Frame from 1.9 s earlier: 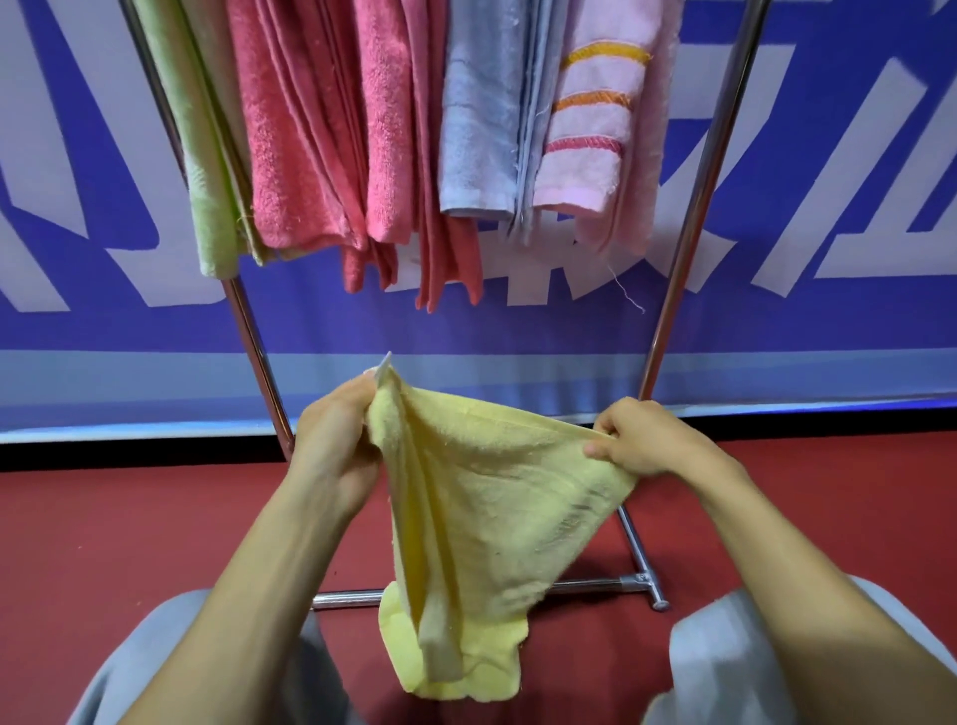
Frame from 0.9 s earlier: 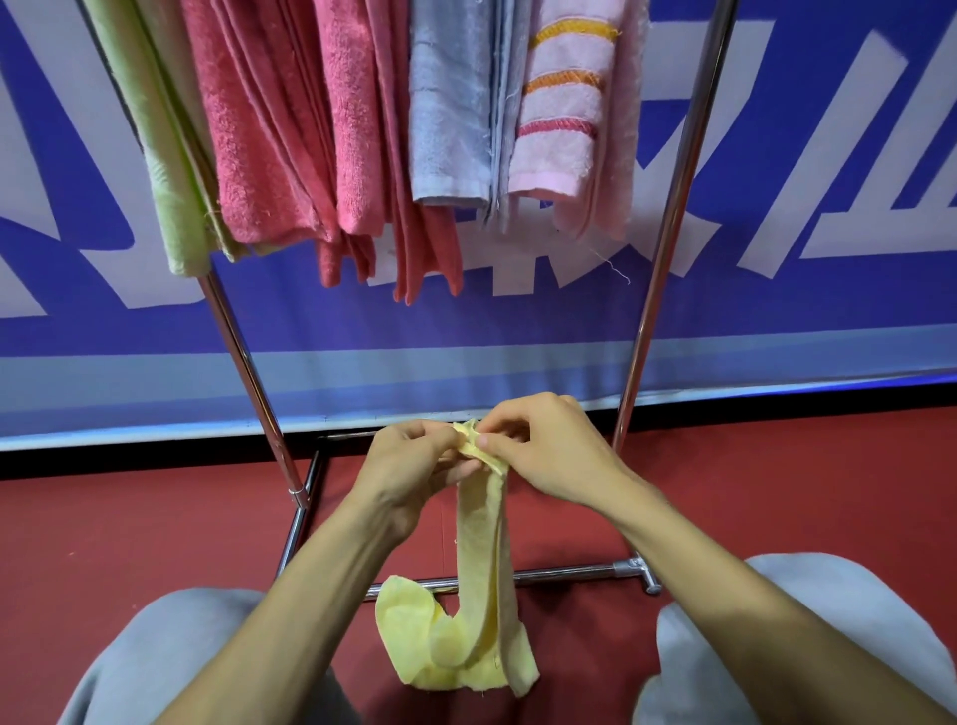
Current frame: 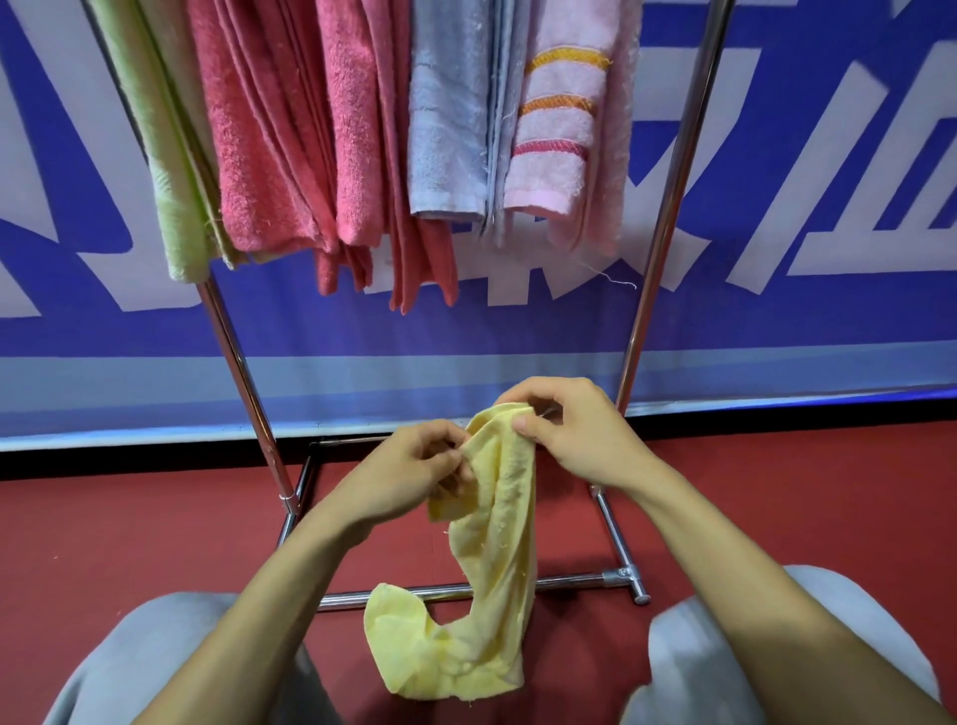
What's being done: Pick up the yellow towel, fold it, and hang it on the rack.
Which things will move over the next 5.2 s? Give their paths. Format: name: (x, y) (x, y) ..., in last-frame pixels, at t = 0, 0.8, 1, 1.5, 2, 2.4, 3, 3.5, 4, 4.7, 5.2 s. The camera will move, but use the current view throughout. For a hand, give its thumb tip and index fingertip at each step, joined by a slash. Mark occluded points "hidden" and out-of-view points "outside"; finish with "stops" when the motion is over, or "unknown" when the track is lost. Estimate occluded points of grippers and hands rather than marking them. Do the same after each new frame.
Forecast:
yellow towel: (493, 556) (498, 533) (487, 536) (473, 544) (453, 414) (472, 313) (464, 381) (474, 506) (468, 516) (469, 535) (480, 530)
left hand: (453, 454)/(475, 459) (434, 415)/(419, 431) (423, 412)/(400, 410) (392, 400)/(393, 405) (335, 129)/(337, 150) outside outside/(334, 13) (395, 355)/(404, 364) (424, 390)/(425, 394) (443, 403)/(461, 396) (418, 388)/(428, 369)
right hand: (516, 420)/(494, 413) (575, 372)/(563, 359) (570, 371)/(559, 364) (546, 395)/(546, 385) (585, 128)/(592, 104) outside (598, 17)/(598, 12) (534, 367)/(530, 366) (506, 378)/(498, 383) (475, 402)/(469, 407) (499, 393)/(490, 391)

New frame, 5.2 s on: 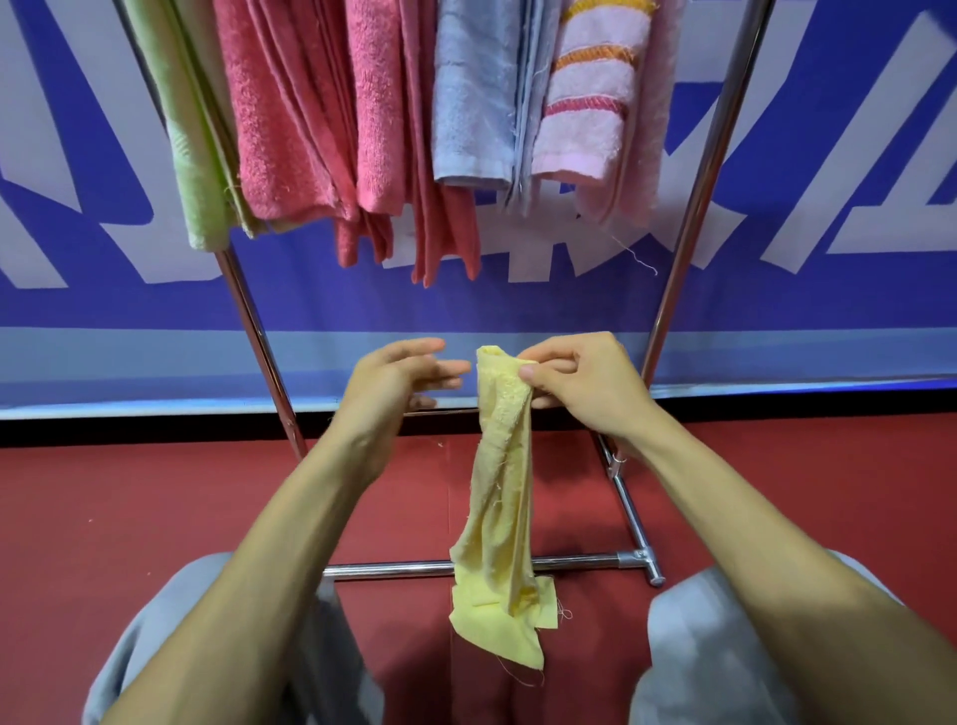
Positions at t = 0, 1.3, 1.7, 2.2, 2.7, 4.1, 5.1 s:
yellow towel: (501, 508) (536, 431) (571, 36) (585, 172) (567, 294) (547, 475) (477, 483)
left hand: (439, 363)/(449, 344) (504, 183)/(517, 197) unknown
right hand: (522, 369)/(513, 367) (585, 163)/(566, 156) unknown

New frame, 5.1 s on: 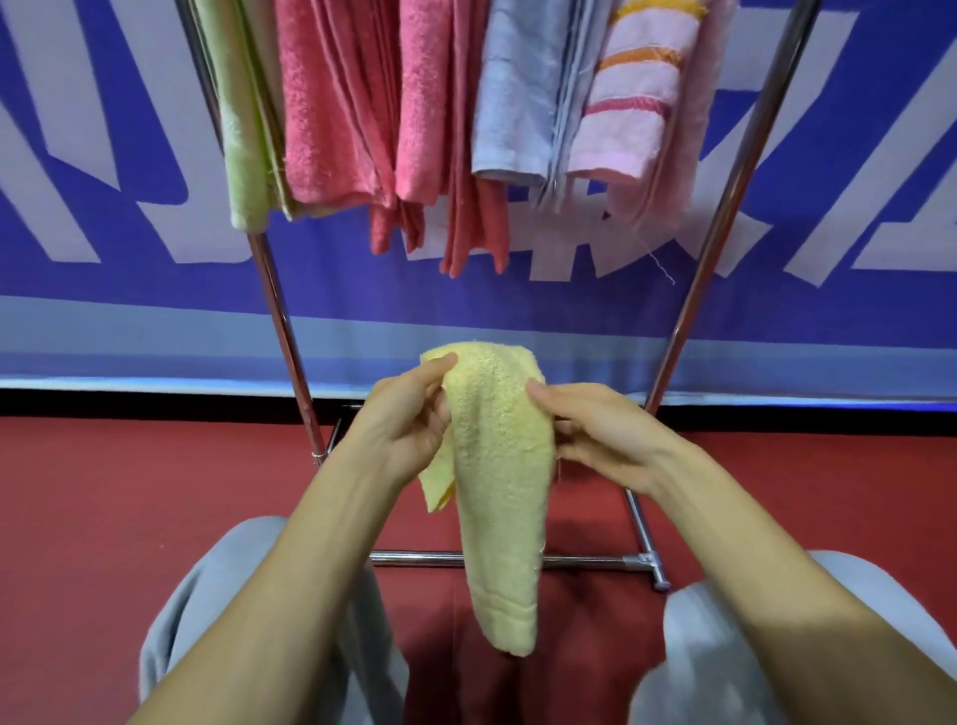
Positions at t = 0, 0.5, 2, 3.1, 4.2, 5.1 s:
yellow towel: (498, 471) (518, 456) (540, 443) (949, 57) outside outside
left hand: (460, 361)/(465, 365) (505, 359)/(509, 374) (600, 325)/(589, 350) outside outside outside
right hand: (523, 390)/(503, 413) (550, 371)/(542, 365) (621, 344)/(612, 338) outside outside outside

